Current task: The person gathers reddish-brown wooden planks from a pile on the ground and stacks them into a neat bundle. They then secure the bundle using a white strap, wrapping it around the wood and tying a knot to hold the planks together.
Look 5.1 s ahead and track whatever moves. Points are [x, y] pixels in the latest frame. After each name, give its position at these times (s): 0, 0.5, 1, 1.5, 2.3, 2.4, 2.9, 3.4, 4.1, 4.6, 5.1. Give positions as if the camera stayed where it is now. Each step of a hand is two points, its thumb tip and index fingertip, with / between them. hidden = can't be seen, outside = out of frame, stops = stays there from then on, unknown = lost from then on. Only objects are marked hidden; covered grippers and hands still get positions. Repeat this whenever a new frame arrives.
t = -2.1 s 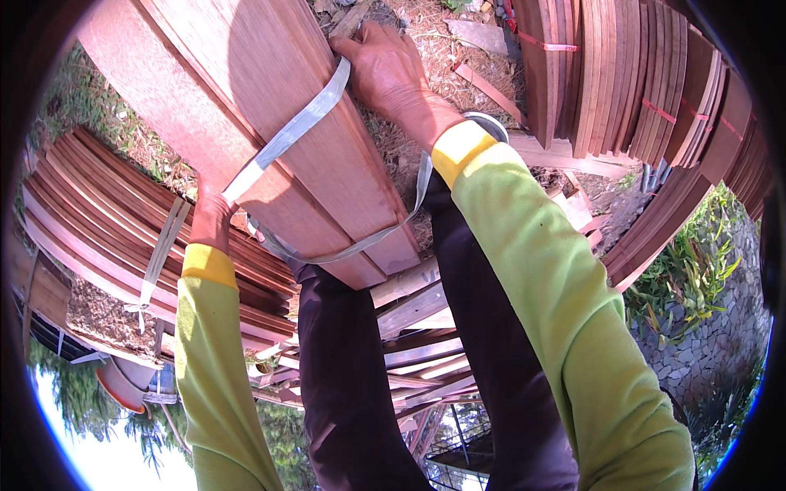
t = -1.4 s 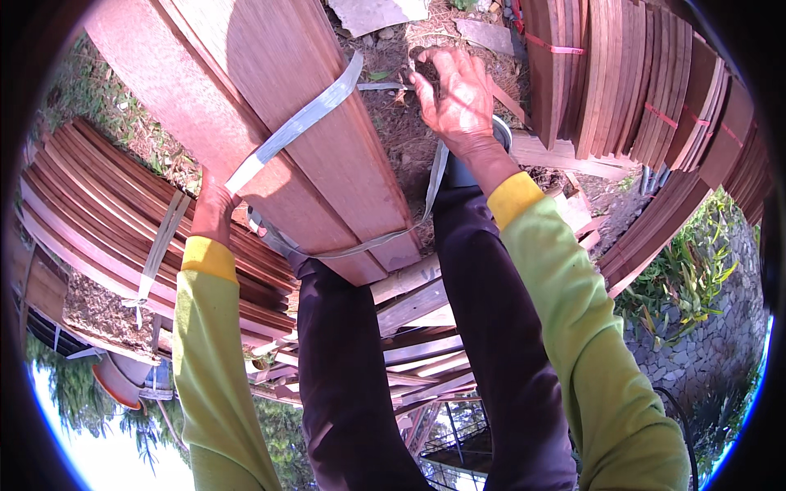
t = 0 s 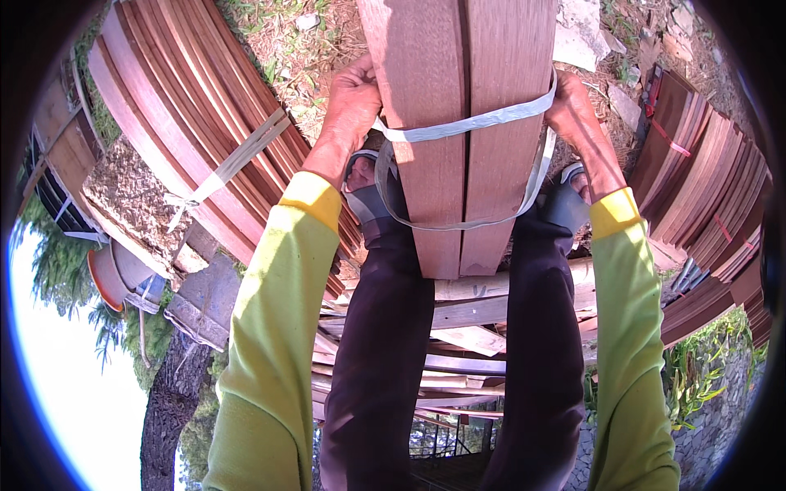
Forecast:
white plastic strap: [467, 125] [495, 124] [504, 130] [471, 110] [447, 112] [448, 112] [441, 120] [508, 117] [477, 144] [492, 145] [495, 150]
left hand: [398, 78]/[400, 56] [403, 92]/[402, 87] [410, 91]/[406, 72] [363, 51]/[364, 49] [292, 136]/[296, 139] [291, 140]/[295, 142] [327, 134]/[323, 158] [513, 137]/[490, 120] [371, 163]/[382, 160] [381, 191]/[371, 180] [393, 186]/[416, 159]
right hand: [525, 93]/[523, 76] [560, 93]/[555, 80] [554, 93]/[551, 82] [545, 98]/[545, 86] [574, 136]/[562, 120] [568, 136]/[560, 113] [342, 159]/[338, 128] [276, 216]/[278, 197] [418, 271]/[416, 283] [579, 183]/[555, 244] [437, 255]/[420, 312]

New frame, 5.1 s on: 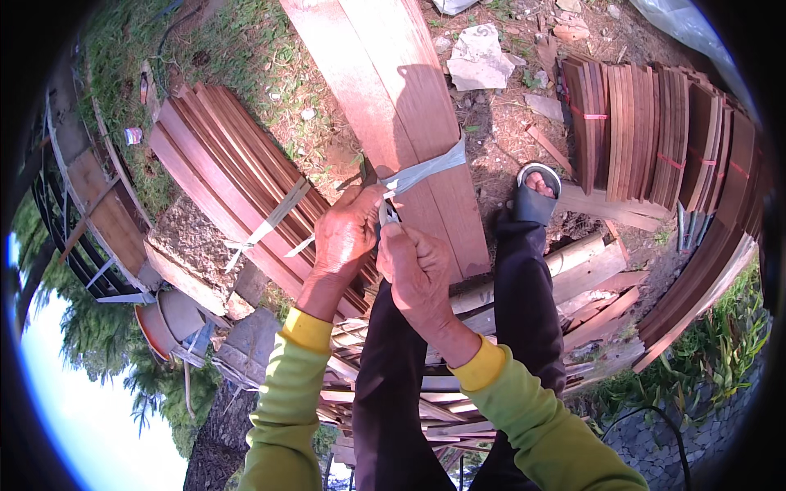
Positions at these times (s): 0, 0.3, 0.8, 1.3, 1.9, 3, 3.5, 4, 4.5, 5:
white plastic strap: [420, 172] [432, 165] [488, 156] [450, 169] [455, 173] [441, 153] [446, 165] [429, 148] [427, 144] [397, 158]
left hand: [376, 210]/[385, 191] [377, 206]/[393, 189] [478, 182]/[465, 193] [434, 135]/[413, 164] [419, 173]/[398, 189] [397, 145]/[366, 156] [422, 165]/[397, 178] [382, 136]/[367, 141] [380, 175]/[389, 167] [383, 167]/[384, 178]
right hand: [390, 227]/[392, 265] [406, 240]/[404, 285] [435, 220]/[417, 254] [439, 220]/[416, 241] [407, 221]/[374, 229] [388, 195]/[348, 198] [329, 226]/[305, 246] [431, 183]/[404, 218] [479, 105]/[478, 136] [418, 152]/[412, 133]

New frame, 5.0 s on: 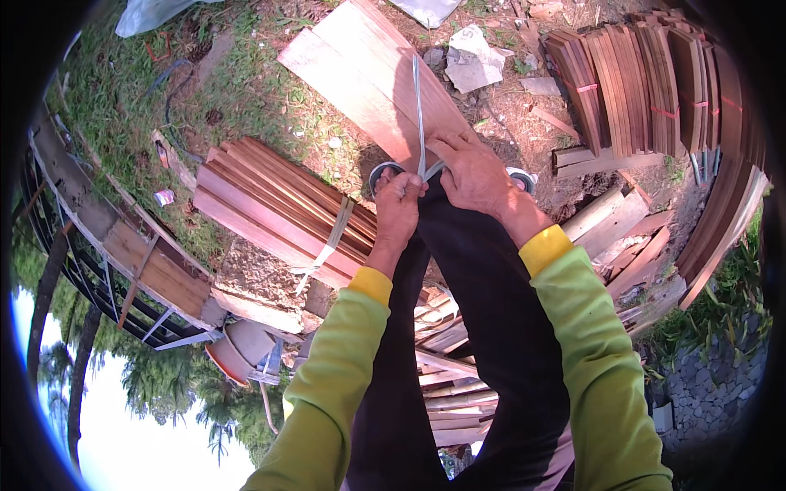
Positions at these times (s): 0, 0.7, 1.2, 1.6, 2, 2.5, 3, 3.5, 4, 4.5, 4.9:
white plastic strap: [427, 169] [449, 166] [452, 166] [447, 167] [453, 161] [423, 179] [428, 173] [428, 172] [433, 165] [432, 175] [433, 177]
left hand: [417, 177]/[420, 185] [427, 178]/[422, 196] [420, 186]/[425, 185] [406, 187]/[404, 184] [408, 191]/[409, 187] [387, 200]/[393, 192] [381, 203]/[387, 199] [382, 212]/[386, 208] [377, 208]/[383, 202] [375, 218]/[385, 209] [382, 205]/[389, 197]
right hand: [444, 164]/[435, 148] [451, 182]/[450, 170] [444, 203]/[449, 200] [479, 163]/[492, 164] [400, 191]/[410, 203] [410, 178]/[430, 192] [410, 183]/[431, 191] [412, 190]/[430, 199] [414, 185]/[436, 193] [404, 217]/[428, 221] [414, 206]/[435, 211]

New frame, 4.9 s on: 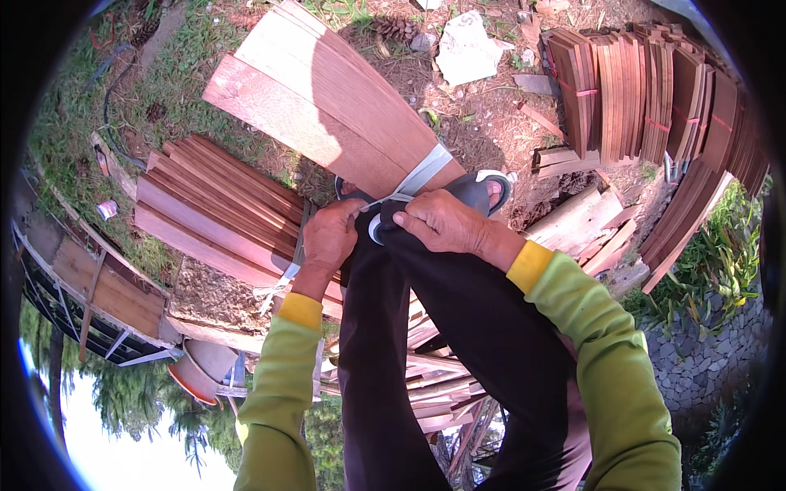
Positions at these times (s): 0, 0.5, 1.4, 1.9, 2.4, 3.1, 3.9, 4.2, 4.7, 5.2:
white plastic strap: [415, 179] [415, 177] [411, 183] [382, 193] [372, 192] [376, 185] [382, 192] [379, 194] [382, 195] [372, 194]
left hand: [353, 211]/[360, 201] [367, 197]/[372, 190] [383, 202]/[378, 189] [380, 197]/[382, 192] [374, 193]/[373, 193] [384, 192]/[373, 185] [388, 198]/[386, 194] [385, 198]/[383, 193] stops
right hand: [399, 217]/[421, 221] [378, 271]/[382, 269] [310, 184]/[313, 188] [396, 195]/[384, 189] [385, 194]/[386, 189] [390, 192]/[389, 186] [396, 192]/[390, 185] [398, 202]/[393, 194] [405, 201]/[398, 186] [401, 204]/[399, 193]

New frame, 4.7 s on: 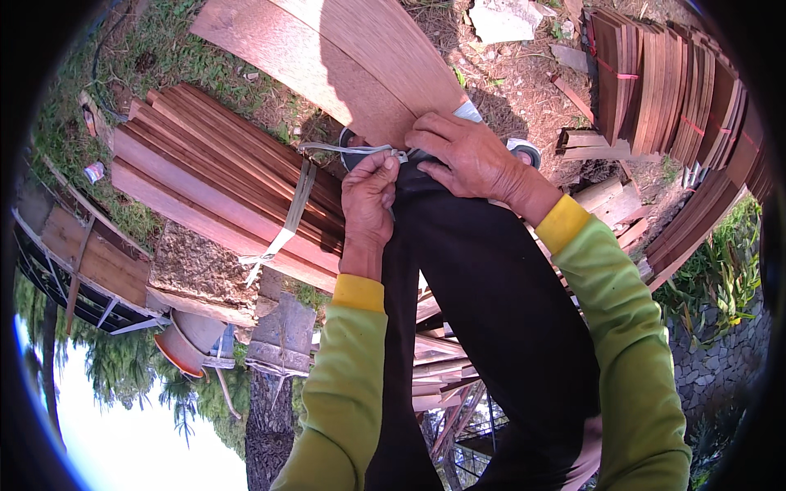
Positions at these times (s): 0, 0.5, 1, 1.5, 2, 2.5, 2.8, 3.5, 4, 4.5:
bundle of reddish-brown wooden planks: [381, 76] [381, 76] [381, 76] [381, 76] [381, 76] [381, 76] [381, 76] [401, 112] [399, 115] [389, 128]
white plastic strap: [398, 153] [385, 153] [400, 159] [393, 159] [395, 160] [435, 146] [435, 146] [435, 146] [421, 156] [407, 162]
left hand: [392, 157]/[393, 151] [395, 159]/[393, 158] [382, 172]/[376, 175] [390, 163]/[390, 158] [382, 170]/[383, 161] [350, 199]/[333, 169] [355, 198]/[357, 187] [445, 136]/[380, 138] [416, 158]/[359, 154] [368, 198]/[386, 160]
right hand: [423, 165]/[417, 146] [417, 169]/[416, 156] [437, 145]/[438, 134] [427, 170]/[417, 154] [417, 161]/[428, 153] [439, 224]/[435, 195] [470, 180]/[471, 170] [512, 113]/[492, 98] [472, 135]/[460, 115] [477, 146]/[470, 137]

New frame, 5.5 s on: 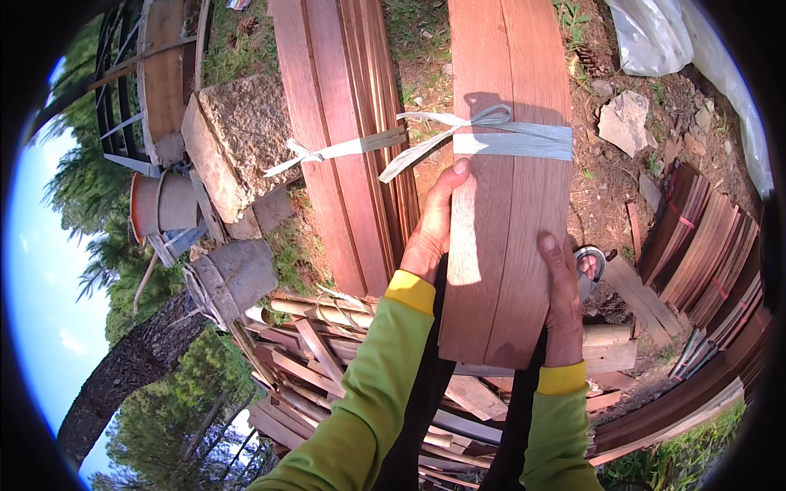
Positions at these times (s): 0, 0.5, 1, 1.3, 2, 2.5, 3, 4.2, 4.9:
bundle of reddish-brown wooden planks: [510, 135] [503, 153] [263, 147] [273, 150] [297, 137] [276, 144] [277, 135] [278, 143] [278, 143]
white plastic strap: [506, 140] [499, 157] [251, 171] [256, 167] [293, 171] [271, 171] [273, 164] [262, 166] [262, 166]
left hand: [464, 160]/[485, 152] [434, 202]/[451, 186] [229, 238]/[277, 181] [228, 214]/[268, 178] [269, 216]/[280, 198] [272, 218]/[296, 208] [256, 208]/[280, 201] [365, 373]/[350, 360] [410, 425]/[419, 393]
right hand: [547, 237]/[549, 212] [522, 303]/[534, 255] [332, 310]/[384, 229] [302, 273]/[350, 213] [327, 250]/[363, 221] [288, 187]/[314, 131] [295, 189]/[329, 147] [578, 390]/[587, 371] outside/[594, 479]

